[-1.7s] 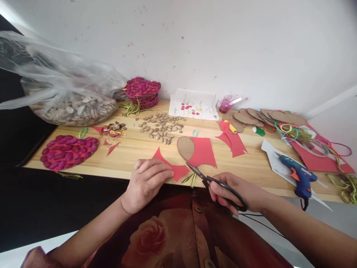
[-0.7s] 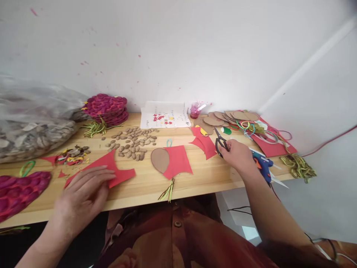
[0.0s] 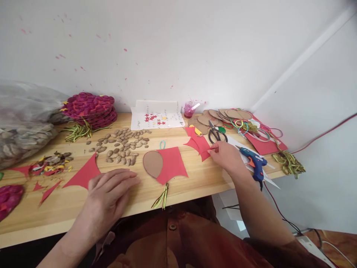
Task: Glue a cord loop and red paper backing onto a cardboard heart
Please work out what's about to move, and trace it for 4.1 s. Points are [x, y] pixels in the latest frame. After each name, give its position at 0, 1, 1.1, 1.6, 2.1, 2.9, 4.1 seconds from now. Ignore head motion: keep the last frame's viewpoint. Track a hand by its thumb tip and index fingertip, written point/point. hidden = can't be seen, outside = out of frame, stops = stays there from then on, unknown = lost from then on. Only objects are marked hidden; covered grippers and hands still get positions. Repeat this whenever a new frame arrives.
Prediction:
red paper backing piece: [193, 144] [197, 148] [197, 148] [174, 169] [170, 180] [167, 171] [160, 153]
cardboard heart with red backing and cord: [163, 165] [172, 166] [172, 166] [168, 161] stops
small red paper scrap: [203, 147] [208, 137] stops
left hand: [129, 186]/[139, 181] [154, 184]/[164, 178] [154, 184]/[164, 177] [152, 174]/[151, 151] [169, 203]/[165, 190] [144, 193]/[158, 185] [151, 169]/[146, 158]
right hand: [210, 150]/[212, 149] [204, 156]/[208, 156] [205, 155]/[208, 156] [198, 167]/[197, 159] [174, 158]/[176, 155] [160, 151]/[158, 152] [162, 134]/[167, 135]

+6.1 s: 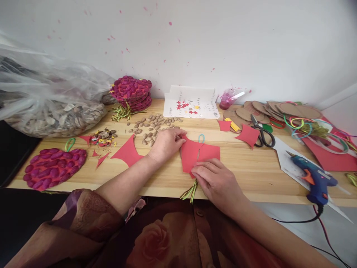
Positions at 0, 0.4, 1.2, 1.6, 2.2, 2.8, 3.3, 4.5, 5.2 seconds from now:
red paper backing piece: [190, 155] [190, 155] [189, 156] [188, 156] [189, 156] [188, 155] [190, 155] [205, 187] [207, 190]
blue hot glue gun: [315, 176] [315, 176] [315, 176] [313, 174] [313, 176] [317, 180] hidden [219, 144] [215, 144]
left hand: [183, 141]/[186, 134] [181, 140]/[185, 135] [180, 139]/[185, 135] [181, 135]/[186, 132] [181, 134]/[184, 134] [180, 135]/[182, 134] [179, 141]/[189, 135] [197, 189]/[203, 186] [199, 195]/[199, 194]
right hand: [197, 174]/[193, 175] [196, 173]/[193, 175] [217, 177]/[210, 174] [316, 177]/[328, 182] [306, 173]/[324, 180] [300, 182]/[317, 196] unknown

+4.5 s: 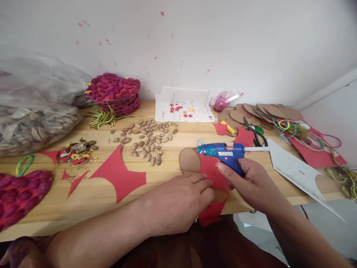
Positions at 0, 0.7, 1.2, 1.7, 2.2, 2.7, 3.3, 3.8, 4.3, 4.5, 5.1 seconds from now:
red paper backing piece: [211, 203] [214, 206] [211, 196] [210, 196] [209, 192] [209, 193] [206, 188] [207, 190] [207, 191] [212, 222] [209, 188]
blue hot glue gun: [226, 153] [221, 155] [216, 149] [214, 150] [216, 163] [214, 153] [215, 168] [217, 174] [218, 178] [243, 166] [285, 204]
left hand: [203, 206]/[209, 201] [205, 213]/[205, 212] [204, 218]/[210, 211] [206, 213]/[208, 211] [207, 214]/[209, 211] [208, 212]/[213, 208] [206, 214]/[212, 207] [207, 213]/[212, 207] [205, 214]/[211, 209] [204, 217]/[207, 215] [198, 177]/[193, 169]
right hand: [220, 166]/[232, 180] [215, 164]/[232, 177] [211, 160]/[229, 171] [210, 162]/[229, 173] [215, 176]/[231, 188] [213, 162]/[230, 174] [214, 181]/[231, 192] [216, 187]/[238, 203] [215, 193]/[231, 205] [238, 177]/[248, 197] [246, 194]/[240, 190]

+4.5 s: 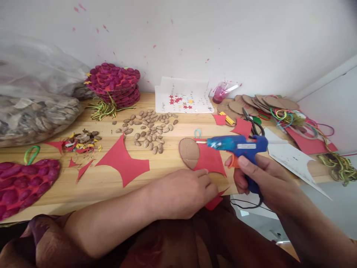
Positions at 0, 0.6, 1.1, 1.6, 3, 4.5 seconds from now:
red paper backing piece: [212, 201] [209, 171] [192, 158] [192, 156] stops
blue hot glue gun: [241, 147] [261, 169] [251, 161] [241, 158] [238, 157] [233, 158]
left hand: [204, 197]/[207, 196] [199, 161]/[194, 155] [186, 140]/[186, 139] [182, 139]/[184, 138] [179, 137]/[182, 139] [177, 137]/[181, 138]
right hand: [236, 159]/[245, 177] [244, 175]/[237, 172] [238, 168]/[230, 168] [228, 167]/[220, 165] [225, 167]/[218, 166] [221, 169]/[215, 168]

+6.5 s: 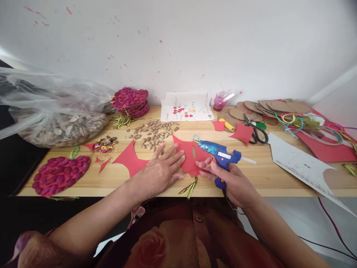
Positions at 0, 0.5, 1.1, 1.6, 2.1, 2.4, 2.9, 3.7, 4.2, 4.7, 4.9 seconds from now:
red paper backing piece: [186, 156] [186, 155] [188, 155] [187, 155] [185, 156] [184, 156] [182, 153] [180, 152] stops
blue hot glue gun: [221, 154] [221, 154] [221, 153] [222, 153] [221, 152] [223, 154] [238, 160] [240, 152] [233, 151] [216, 151] [215, 150]
left hand: [180, 173]/[186, 158] [185, 177]/[187, 161] [188, 162]/[191, 146] [189, 164]/[193, 149] [186, 175]/[191, 161] [189, 179]/[191, 167] [196, 176]/[191, 167] [186, 165]/[198, 167] [187, 162]/[192, 166] [185, 168]/[187, 172] [183, 169]/[187, 171]
right hand: [213, 161]/[207, 164] [210, 161]/[207, 165] [210, 159]/[208, 163] [212, 159]/[209, 163] [212, 159]/[210, 163] [213, 160]/[210, 164] [224, 166]/[223, 170] [237, 155]/[230, 161] [229, 156]/[224, 163] [211, 156]/[211, 164] [210, 155]/[212, 164]

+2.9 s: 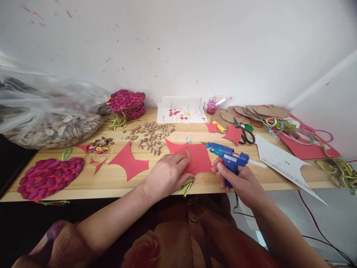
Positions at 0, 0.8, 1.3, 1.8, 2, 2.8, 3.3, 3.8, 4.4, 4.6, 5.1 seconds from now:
red paper backing piece: [178, 153] [176, 152] [176, 152] [175, 152] [175, 152] [172, 152] [170, 153] [167, 151] [178, 155] stops
cardboard heart with red backing and cord: [194, 158] [194, 158] [194, 158] [194, 158] [194, 158] [191, 154] [190, 154] [188, 151] stops
blue hot glue gun: [229, 157] [231, 150] [224, 149] [210, 150] [209, 149] [217, 155] [212, 157] [203, 161] [194, 163] stops
left hand: [192, 174]/[187, 166] [182, 164]/[193, 165] [183, 161]/[188, 165] [182, 167]/[183, 170] [180, 167]/[183, 170] [189, 170]/[190, 169] [185, 166]/[189, 169] [190, 171]/[189, 170] [177, 160]/[183, 145] [178, 160]/[185, 145] [180, 160]/[188, 145]
right hand: [217, 163]/[216, 167] [229, 153]/[222, 159] [222, 154]/[217, 161] [205, 155]/[206, 163] [205, 154]/[206, 163] [213, 161]/[214, 171] [208, 163]/[211, 172] [201, 168]/[200, 163] [201, 171]/[196, 162] [201, 171]/[197, 163] [204, 170]/[197, 163]

